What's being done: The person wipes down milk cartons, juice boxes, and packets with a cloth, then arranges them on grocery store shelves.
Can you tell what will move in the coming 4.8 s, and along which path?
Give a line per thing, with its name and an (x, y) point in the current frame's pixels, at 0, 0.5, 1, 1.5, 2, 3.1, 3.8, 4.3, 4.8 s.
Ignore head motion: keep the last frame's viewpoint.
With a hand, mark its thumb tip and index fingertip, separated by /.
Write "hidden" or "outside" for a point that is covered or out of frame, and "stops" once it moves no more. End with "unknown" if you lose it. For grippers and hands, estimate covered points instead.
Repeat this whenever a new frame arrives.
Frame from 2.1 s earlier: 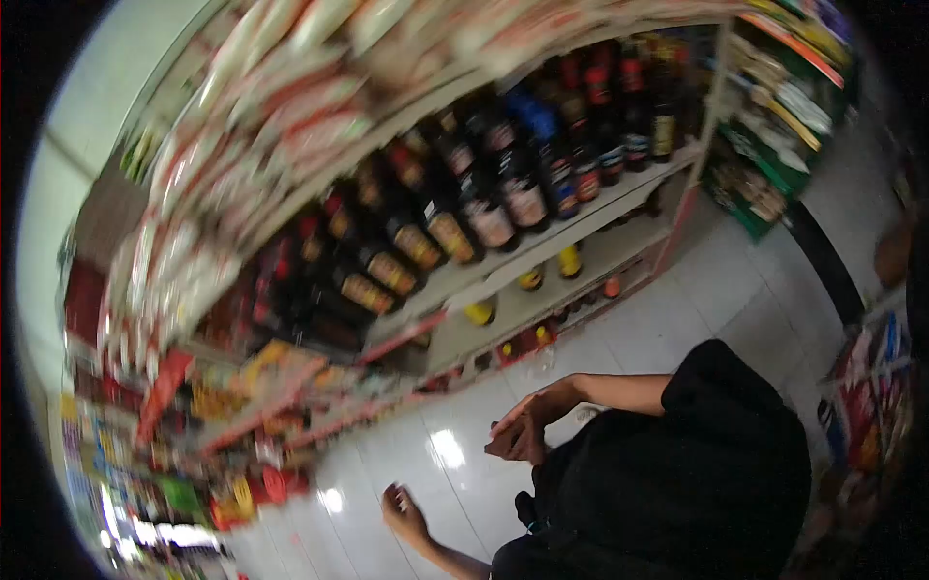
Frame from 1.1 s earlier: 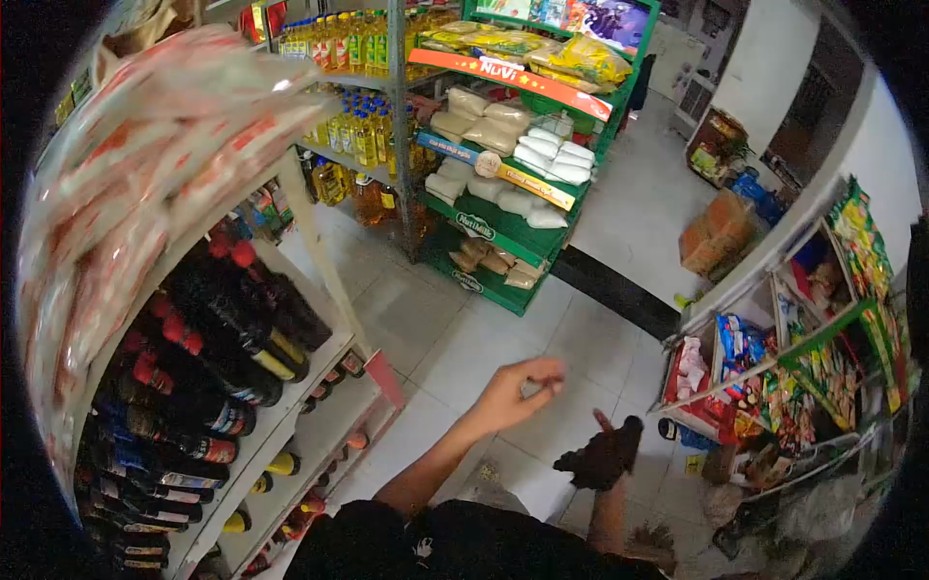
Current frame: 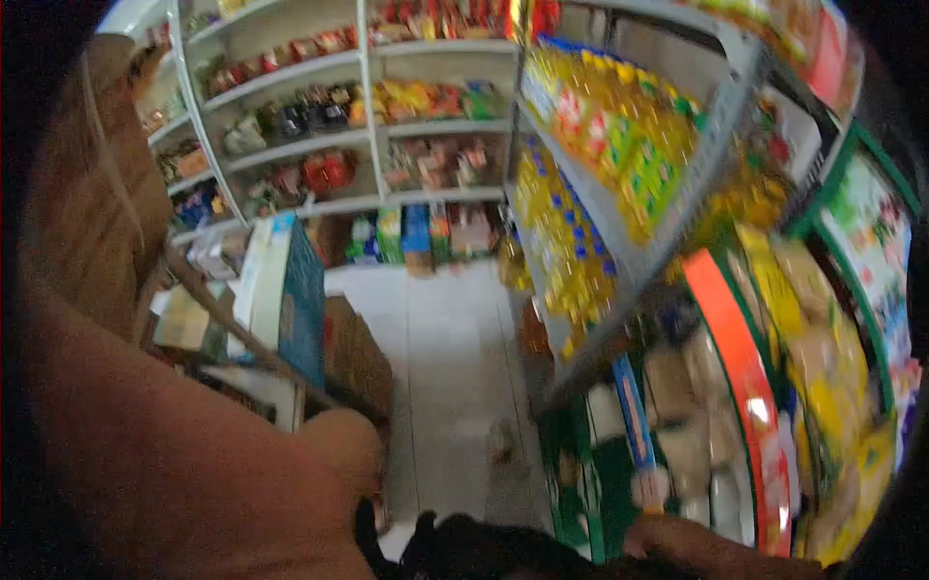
brown cleaning cloth: (478, 514) (492, 182) (400, 206) (334, 187) (237, 195) (129, 217) (112, 244) (84, 240) (56, 286)
right hand: (697, 532)/(649, 520) (453, 175)/(441, 192) (400, 189)/(398, 195) (333, 178)/(331, 180) (238, 192)/(234, 195) (131, 212)/(128, 217) (113, 236)/(112, 241) (84, 240)/(83, 241) (61, 278)/(58, 283)

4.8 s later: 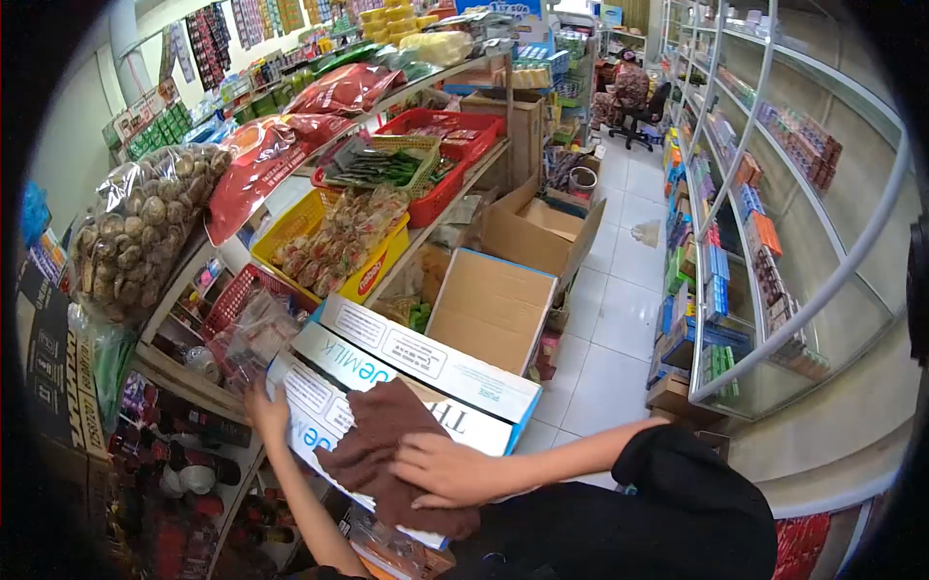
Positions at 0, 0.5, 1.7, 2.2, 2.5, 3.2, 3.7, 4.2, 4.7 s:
brown cleaning cloth: (386, 449) (285, 375) (299, 407) (310, 401) (368, 477) (294, 382) (317, 351) stops
left hand: (269, 382)/(256, 370) (247, 384)/(247, 383) (196, 377)/(178, 397) (198, 376)/(180, 396) (197, 380)/(179, 399) (197, 391)/(178, 407) (199, 401)/(171, 421) (203, 403)/(173, 420) (195, 408)/(176, 416)
right hand: (420, 512)/(396, 472) (287, 406)/(268, 371) (313, 442)/(277, 418) (343, 457)/(300, 431) (461, 516)/(400, 523) (306, 410)/(285, 372) (309, 388)/(318, 372) (313, 386)/(311, 361) (313, 384)/(309, 357)

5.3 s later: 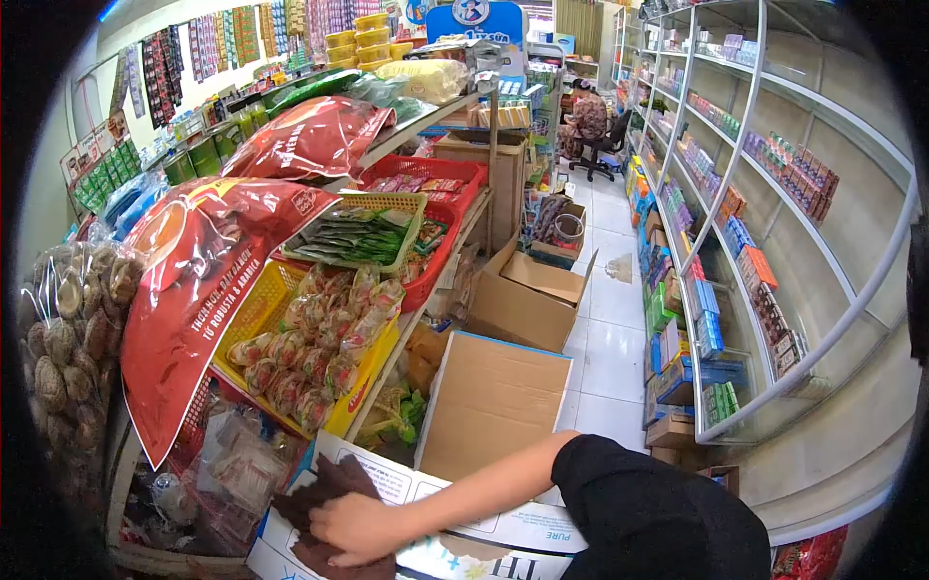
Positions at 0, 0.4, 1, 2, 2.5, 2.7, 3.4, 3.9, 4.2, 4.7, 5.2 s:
brown cleaning cloth: (334, 515) outside (299, 516) (344, 484) (317, 457) (322, 460) (372, 498) (471, 529) (532, 522) (532, 509) (388, 480)
left hand: (191, 562)/(166, 574) (171, 544)/(151, 564) (255, 525)/(257, 525) (274, 532)/(255, 525) stops
right hand: (344, 566)/(335, 535) outside (296, 548)/(269, 500) (363, 496)/(339, 461) (319, 457)/(309, 434) (322, 462)/(301, 438) (400, 505)/(339, 490) (521, 538)/(449, 532) (552, 537)/(507, 481) (556, 522)/(548, 496) (406, 503)/(398, 459)

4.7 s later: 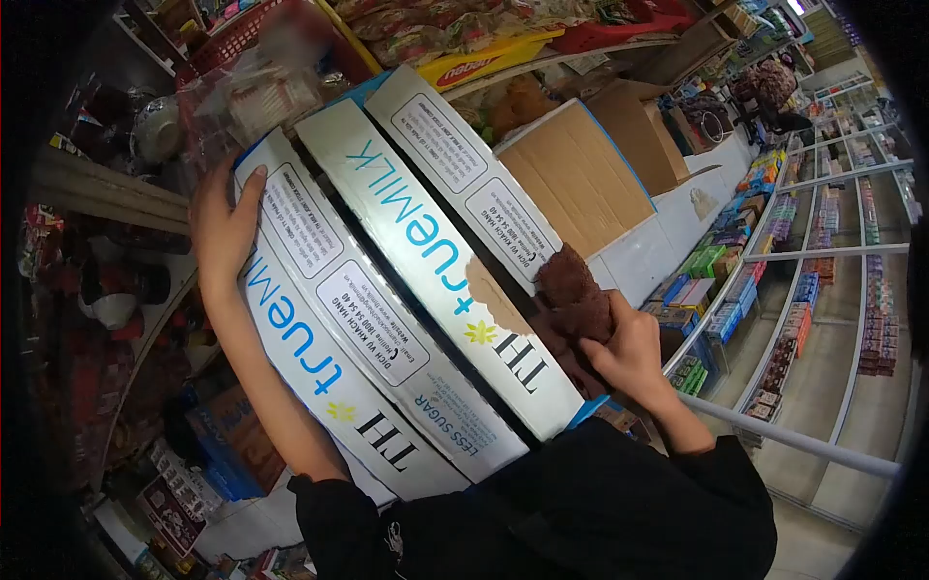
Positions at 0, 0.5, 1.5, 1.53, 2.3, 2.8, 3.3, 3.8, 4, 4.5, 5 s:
brown cleaning cloth: (572, 307) (454, 162) (486, 110) (479, 114) (575, 354) (421, 167) (433, 131) (593, 336) (610, 365) (609, 307) (487, 207)
left hand: (257, 168)/(235, 151) (258, 169)/(236, 151) (261, 171)/(234, 153) (261, 171)/(234, 153) (260, 169)/(234, 153) (214, 158)/(229, 154) (244, 176)/(234, 153) (245, 180)/(226, 160) stops
right hand: (585, 342)/(597, 306) (454, 201)/(482, 146) (485, 141)/(463, 133) (468, 157)/(443, 139) (580, 406)/(594, 290) (414, 196)/(464, 104) (424, 144)/(428, 148) (596, 353)/(575, 312) (626, 353)/(594, 352) (622, 366)/(611, 289) (460, 178)/(451, 157)

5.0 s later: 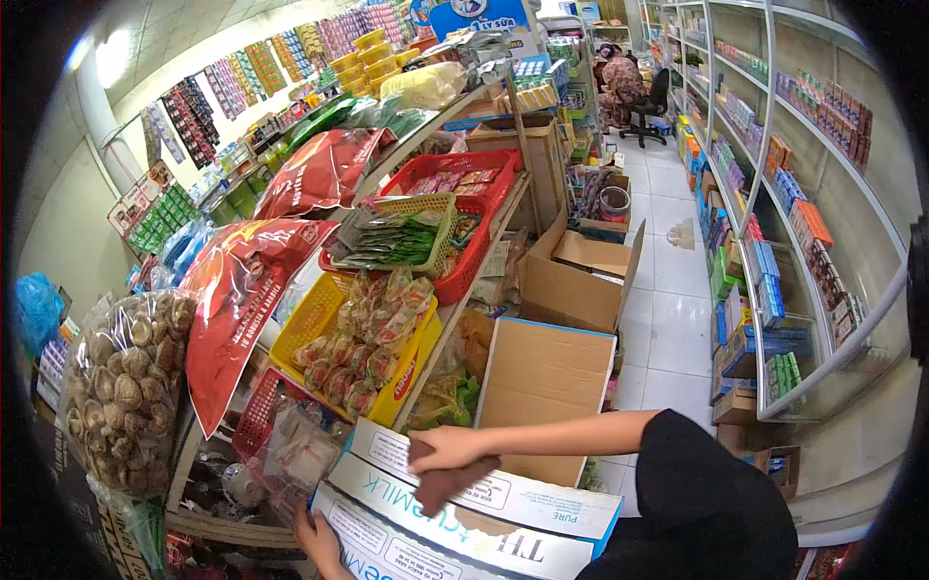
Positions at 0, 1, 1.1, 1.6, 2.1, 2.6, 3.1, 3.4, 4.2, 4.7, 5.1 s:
brown cleaning cloth: (449, 473) (492, 452) (450, 465) (396, 421) (544, 467) (455, 444) (554, 481) (415, 444) (495, 467) (425, 435) (524, 473)
right hand: (413, 473)/(415, 455) (477, 455)/(468, 459) (428, 461)/(420, 443) (386, 426)/(378, 438) (542, 468)/(543, 474) (423, 436)/(411, 451) (522, 475)/(515, 489) (402, 427)/(395, 415) (464, 457)/(454, 477) (397, 430)/(387, 442) (495, 462)/(483, 480)

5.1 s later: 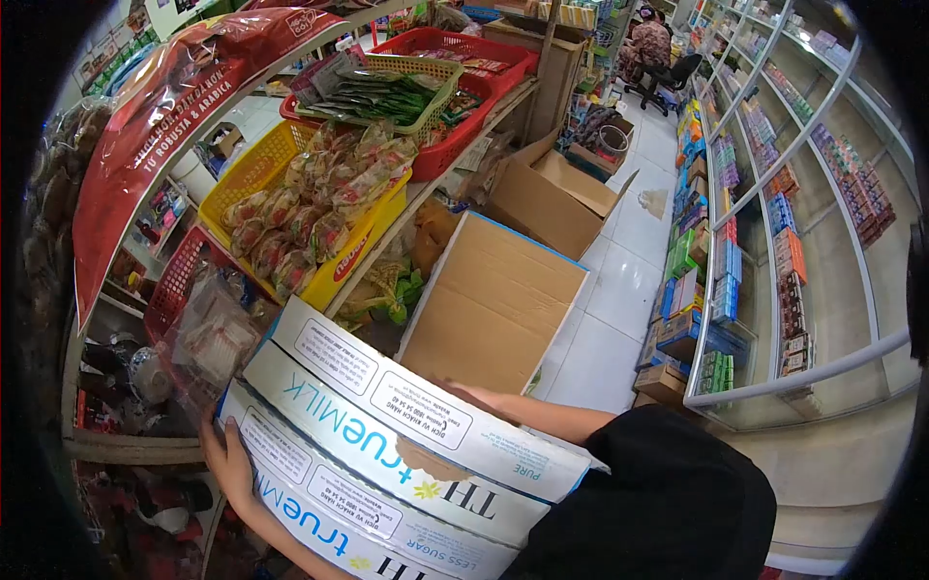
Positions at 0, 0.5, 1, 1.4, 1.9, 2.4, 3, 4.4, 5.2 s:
brown cleaning cloth: (467, 396) (451, 396) (384, 352) (508, 417) (519, 417) (392, 349) hidden (292, 479) (335, 522)
left hand: (226, 421)/(211, 405) (227, 420)/(215, 403) (226, 421)/(210, 405) (226, 421)/(212, 406) (226, 421)/(211, 406) (227, 422)/(214, 405) (227, 423)/(213, 406) (229, 421)/(211, 403) (417, 527)/(384, 490)
right hand: (437, 378)/(418, 395) (429, 385)/(406, 372) (364, 334)/(346, 351) (474, 406)/(458, 410) (508, 417)/(490, 430) (378, 345)/(353, 348) (484, 416)/(468, 425) (285, 527)/(207, 513) (256, 411)/(239, 377)

